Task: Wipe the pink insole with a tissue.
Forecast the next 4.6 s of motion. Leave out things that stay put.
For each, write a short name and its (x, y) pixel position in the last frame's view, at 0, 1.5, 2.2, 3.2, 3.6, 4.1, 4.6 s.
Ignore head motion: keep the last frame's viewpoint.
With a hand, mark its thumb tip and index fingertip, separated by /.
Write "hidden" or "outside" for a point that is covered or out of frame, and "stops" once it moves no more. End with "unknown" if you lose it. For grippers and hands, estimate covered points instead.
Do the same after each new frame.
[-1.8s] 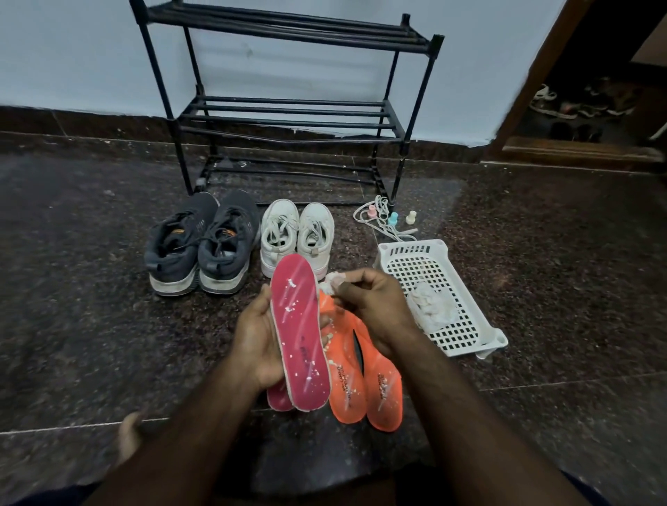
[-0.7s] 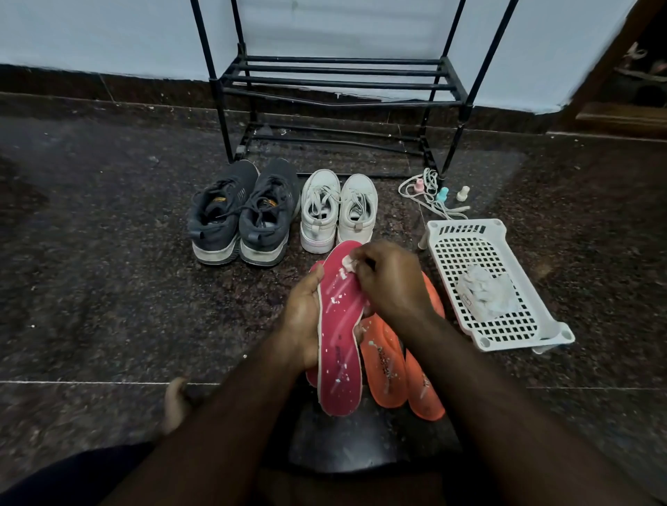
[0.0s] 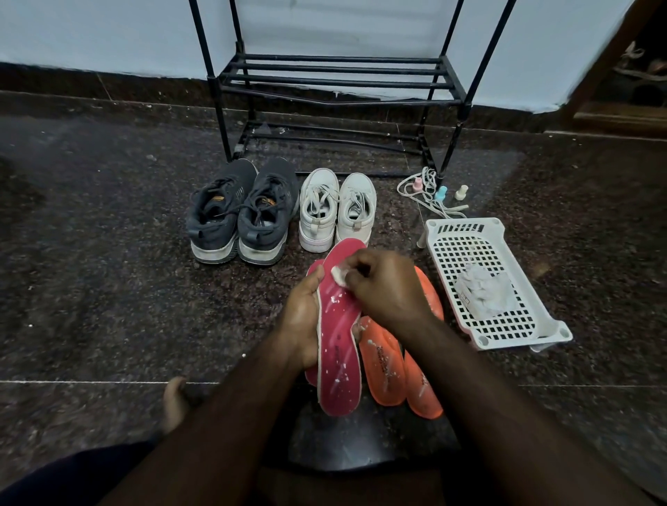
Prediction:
small crumpled white tissue: (340, 275) (334, 285) (328, 285) (346, 263) (342, 261) (350, 257) (368, 240)
right hand: (351, 269)/(341, 267) (344, 279)/(331, 274) (338, 289)/(323, 281) (358, 268)/(347, 264) (345, 264)/(340, 262) (358, 258)/(348, 251) (369, 249)/(366, 230)

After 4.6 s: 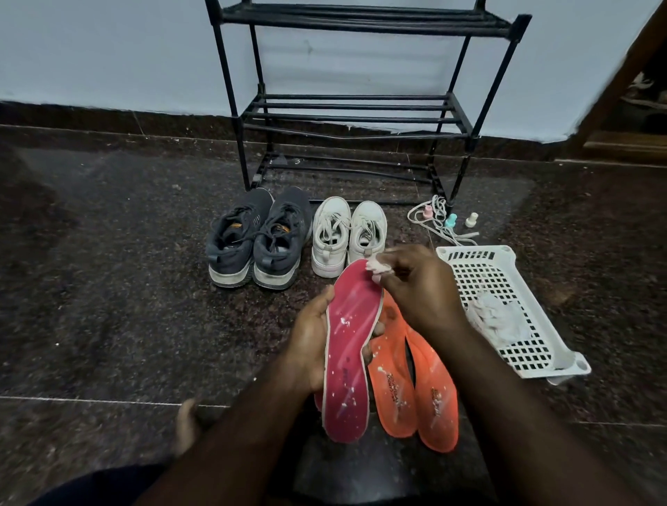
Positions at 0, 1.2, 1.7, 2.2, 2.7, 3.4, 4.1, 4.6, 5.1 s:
pink insole: (347, 349) (345, 350) (346, 347) (347, 351) (335, 347) (338, 337) (345, 348) (336, 353) (337, 357)
small crumpled white tissue: (377, 267) (362, 286) (356, 289) (344, 301) (326, 320) (350, 294) (338, 303) (326, 328) (333, 341)
left hand: (335, 286)/(377, 309) (341, 290)/(377, 309) (333, 283)/(375, 302) (332, 287)/(371, 307) (320, 287)/(368, 307) (311, 281)/(363, 288) (326, 291)/(370, 304) (317, 285)/(367, 307) (322, 286)/(369, 308)
right hand: (379, 276)/(375, 257) (377, 284)/(365, 280) (367, 292)/(354, 279) (347, 303)/(343, 297) (330, 322)/(326, 320) (350, 295)/(349, 283) (348, 307)/(341, 302) (337, 329)/(329, 332) (345, 332)/(331, 337)

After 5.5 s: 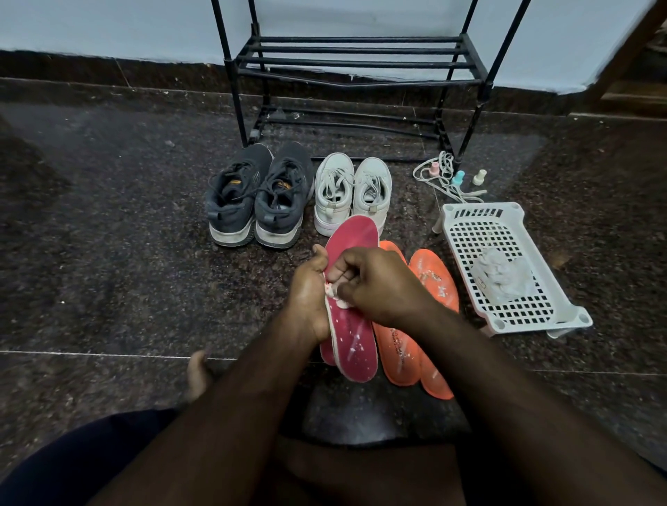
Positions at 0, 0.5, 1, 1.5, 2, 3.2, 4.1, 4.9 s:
small crumpled white tissue: (337, 293) (352, 253) (332, 277) (340, 264) (345, 258) (364, 242) (363, 242) (358, 252)
left hand: (328, 242)/(371, 264) (326, 243)/(374, 251) (323, 239)/(368, 259) (336, 247)/(371, 261) (337, 247)/(376, 262) (335, 240)/(375, 259) (342, 241)/(379, 261) (344, 243)/(379, 261)
right hand: (348, 285)/(330, 280) (362, 254)/(352, 239) (339, 280)/(329, 270) (348, 265)/(344, 264) (356, 261)/(348, 260) (370, 241)/(364, 233) (372, 246)/(363, 240) (363, 252)/(357, 243)

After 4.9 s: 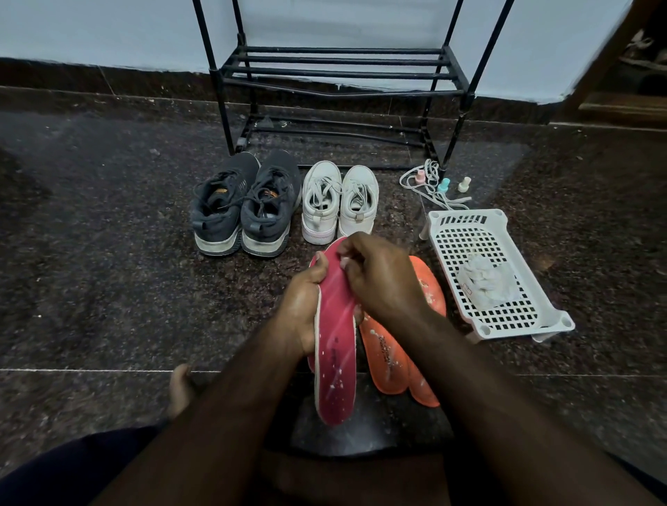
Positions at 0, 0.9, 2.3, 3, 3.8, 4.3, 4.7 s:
pink insole: (336, 329) (337, 326) (337, 324) (341, 326) (346, 323) (342, 315) (339, 296)
small crumpled white tissue: (344, 261) (344, 252) (340, 248) (332, 263) (332, 260) (343, 262) (352, 248)
left hand: (330, 252)/(365, 269) (323, 249)/(362, 272) (315, 251)/(359, 268) (321, 253)/(356, 268) (316, 258)/(360, 268) (309, 249)/(358, 260) (322, 246)/(364, 263)
right hand: (348, 260)/(342, 252) (356, 253)/(348, 241) (350, 248)/(350, 242) (339, 266)/(336, 261) (339, 257)/(343, 256) (340, 262)/(344, 262) (357, 246)/(358, 241)

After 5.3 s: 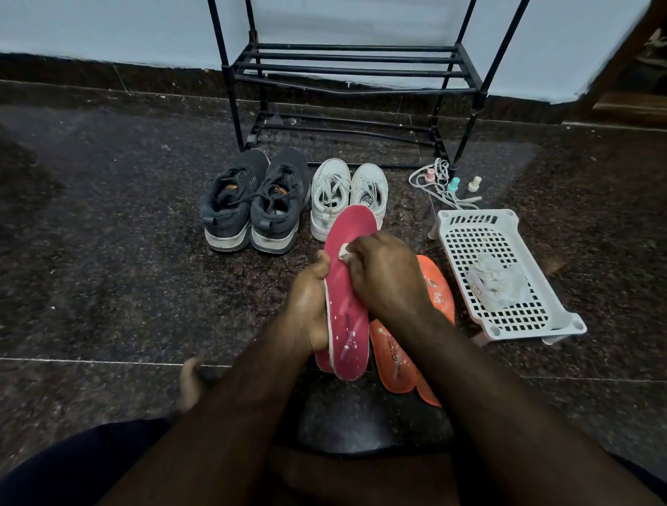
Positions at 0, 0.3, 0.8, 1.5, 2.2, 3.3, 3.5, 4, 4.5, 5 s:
small crumpled white tissue: (344, 252) (333, 271) (347, 253) (339, 266) (348, 253) (357, 253) (342, 268) (360, 248) (342, 263) (332, 272)
right hand: (353, 258)/(353, 254) (337, 271)/(337, 270) (352, 254)/(354, 252) (340, 269)/(338, 267) (353, 253)/(354, 249) (357, 255)/(355, 244) (343, 270)/(336, 269) (367, 247)/(366, 244) (350, 254)/(350, 257) (340, 277)/(333, 272)

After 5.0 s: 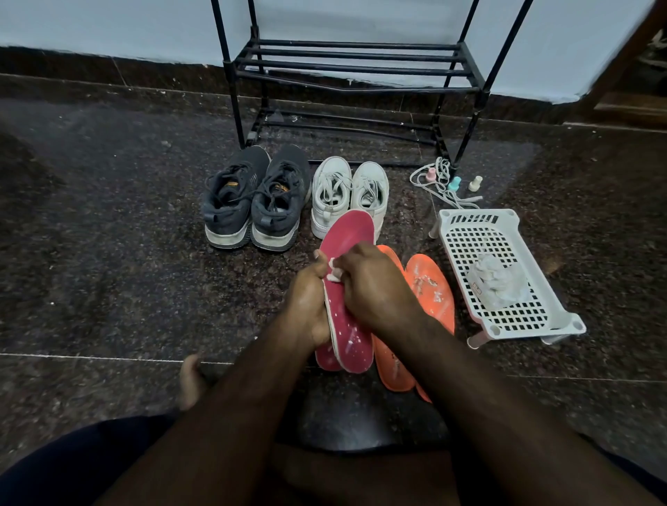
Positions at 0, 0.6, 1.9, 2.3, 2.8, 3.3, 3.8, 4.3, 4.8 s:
pink insole: (339, 294) (335, 291) (343, 285) (340, 295) (350, 298) (348, 296) (346, 284) (343, 270) (339, 271)
small crumpled white tissue: (333, 270) (327, 292) (352, 246) (337, 264) (339, 265) (341, 265) (367, 250) (348, 272) (337, 287)
left hand: (332, 250)/(360, 259) (320, 244)/(361, 261) (321, 240)/(363, 248) (331, 249)/(370, 261) (330, 251)/(367, 264) (329, 249)/(366, 263) (325, 240)/(364, 255) (333, 250)/(365, 262) (333, 251)/(364, 265)
right hand: (341, 275)/(334, 270) (334, 287)/(327, 292) (353, 246)/(352, 241) (344, 270)/(337, 263) (365, 264)/(352, 262) (357, 271)/(344, 268) (366, 249)/(365, 249) (363, 282)/(349, 274) (351, 291)/(340, 289)

